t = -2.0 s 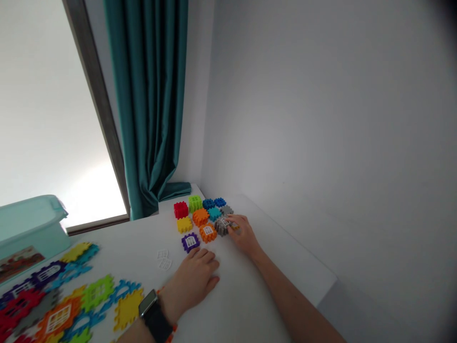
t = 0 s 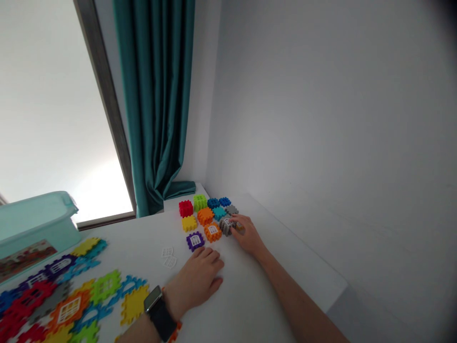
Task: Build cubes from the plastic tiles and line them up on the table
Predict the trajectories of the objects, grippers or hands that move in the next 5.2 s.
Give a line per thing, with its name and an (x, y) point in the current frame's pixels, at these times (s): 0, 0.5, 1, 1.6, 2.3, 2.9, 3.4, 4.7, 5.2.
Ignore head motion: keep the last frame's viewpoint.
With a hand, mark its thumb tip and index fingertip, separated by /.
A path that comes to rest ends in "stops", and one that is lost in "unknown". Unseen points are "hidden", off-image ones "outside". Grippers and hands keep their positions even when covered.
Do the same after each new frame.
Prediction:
left hand: (222, 281)/(225, 272) (220, 281)/(223, 273) (194, 267)/(198, 261) (109, 292)/(113, 290) (91, 310)/(100, 287) (97, 308)/(102, 284) (93, 309)/(95, 286) (108, 316)/(99, 290) (109, 314)/(95, 293)
right hand: (233, 228)/(229, 221) (237, 233)/(231, 228) (220, 246)/(213, 243) (161, 267)/(153, 272) (129, 301)/(121, 299) (135, 298)/(122, 298) (121, 301)/(110, 288) (130, 299)/(113, 297) (123, 303)/(109, 301)

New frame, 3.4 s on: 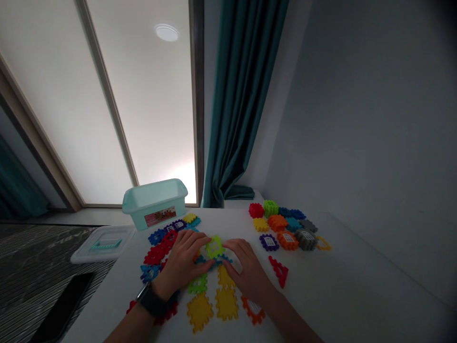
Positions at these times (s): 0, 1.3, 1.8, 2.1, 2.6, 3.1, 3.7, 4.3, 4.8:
lime green square window tile: (214, 248) (216, 254) (215, 253) (216, 253) (222, 255) (224, 260) (222, 259) (220, 259) (219, 255)
left hand: (211, 257)/(211, 243) (214, 267)/(211, 248) (215, 266)/(210, 248) (216, 264)/(211, 248) (213, 251)/(213, 259) (217, 253)/(211, 266) (218, 258)/(216, 265) (216, 262)/(215, 259) (216, 265)/(216, 255)
right hand: (226, 260)/(221, 249) (230, 263)/(221, 255) (227, 263)/(220, 257) (228, 262)/(222, 258) (231, 249)/(234, 257) (231, 249)/(233, 259) (232, 260)/(226, 263) (230, 261)/(223, 263) (232, 261)/(224, 259)

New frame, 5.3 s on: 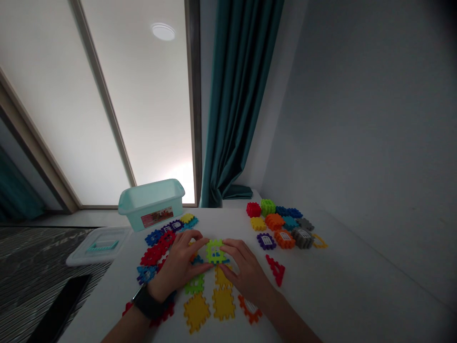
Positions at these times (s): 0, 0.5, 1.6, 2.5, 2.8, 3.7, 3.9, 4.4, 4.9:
lime green square window tile: (216, 252) (216, 249) (229, 244) (272, 225) (278, 213) (270, 201) stops
left hand: (211, 262)/(209, 242) (210, 260)/(209, 240) (228, 256)/(221, 241) (246, 218)/(248, 216) (241, 216)/(242, 217) stops
right hand: (224, 264)/(219, 252) (225, 260)/(220, 251) (234, 255)/(231, 247) (280, 234)/(275, 228) (286, 221)/(281, 216) (275, 206)/(272, 201) (275, 206)/(272, 202) stops

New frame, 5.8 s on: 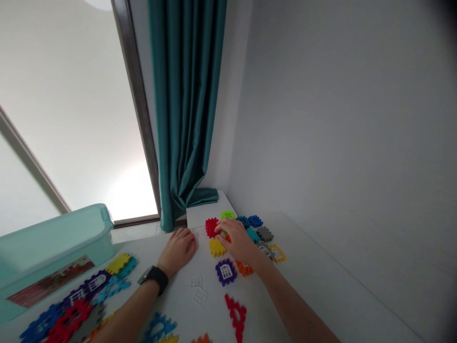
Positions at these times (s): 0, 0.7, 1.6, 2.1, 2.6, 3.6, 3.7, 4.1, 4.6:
light blue triangular tile: (161, 325) (161, 325) (161, 325) (162, 318) (159, 306) (142, 323) (142, 322) (143, 321) (146, 322)
left hand: (195, 243)/(195, 247) (181, 260)/(184, 262) (93, 342)/(101, 339) outside outside/(143, 320) outside/(134, 320) outside/(135, 318) outside/(138, 318) outside/(131, 322)
right hand: (220, 236)/(215, 234) (199, 289)/(191, 287) (153, 289)/(147, 291) (169, 331)/(157, 337) (169, 313)/(159, 314) (179, 308)/(173, 299) (187, 295)/(185, 282) (174, 309)/(170, 310) (153, 329)/(159, 341)

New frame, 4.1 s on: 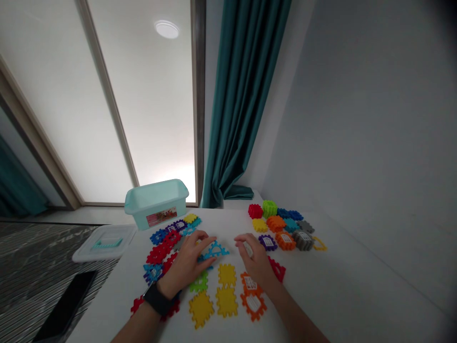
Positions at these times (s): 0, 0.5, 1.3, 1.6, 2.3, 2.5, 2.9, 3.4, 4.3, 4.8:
light blue triangular tile: (215, 250) (218, 249) (223, 250) (222, 250) (223, 241) (224, 246) (224, 251) (221, 252) (223, 250) (220, 255)
left hand: (213, 257)/(217, 241) (213, 256)/(214, 241) (210, 250)/(213, 252) (210, 246)/(209, 254) (214, 249)/(212, 258) (220, 259)/(218, 267) (220, 271)/(218, 235) (219, 270)/(217, 238) (213, 250)/(216, 243) (213, 251)/(214, 254)
right hand: (239, 243)/(235, 244) (229, 247)/(231, 256) (236, 243)/(236, 258) (235, 245)/(233, 250) (230, 247)/(231, 250) (229, 247)/(231, 248) (227, 248)/(229, 250) (230, 254)/(225, 255) (228, 247)/(225, 244) (226, 256)/(223, 258)

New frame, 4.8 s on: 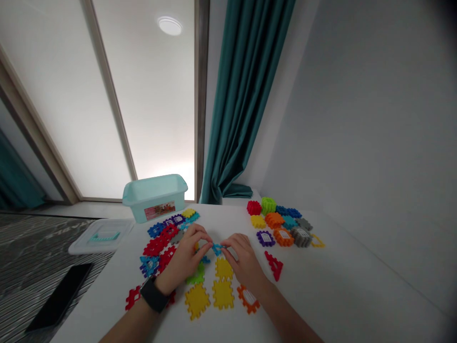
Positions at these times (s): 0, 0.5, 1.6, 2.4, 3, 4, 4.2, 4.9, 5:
light blue triangular tile: (217, 249) (217, 248) (216, 248) (289, 261) (293, 268) stops
left hand: (210, 243)/(212, 247) (215, 257)/(220, 245) (214, 265)/(214, 236) (263, 281)/(266, 275) (265, 277)/(266, 279) stops
right hand: (223, 249)/(221, 251) (229, 251)/(220, 251) (223, 257)/(216, 251) (295, 271)/(288, 261) (304, 277)/(292, 268) (300, 280)/(291, 269) (299, 279)/(291, 268) (300, 278)/(293, 266) (301, 277)/(294, 266)

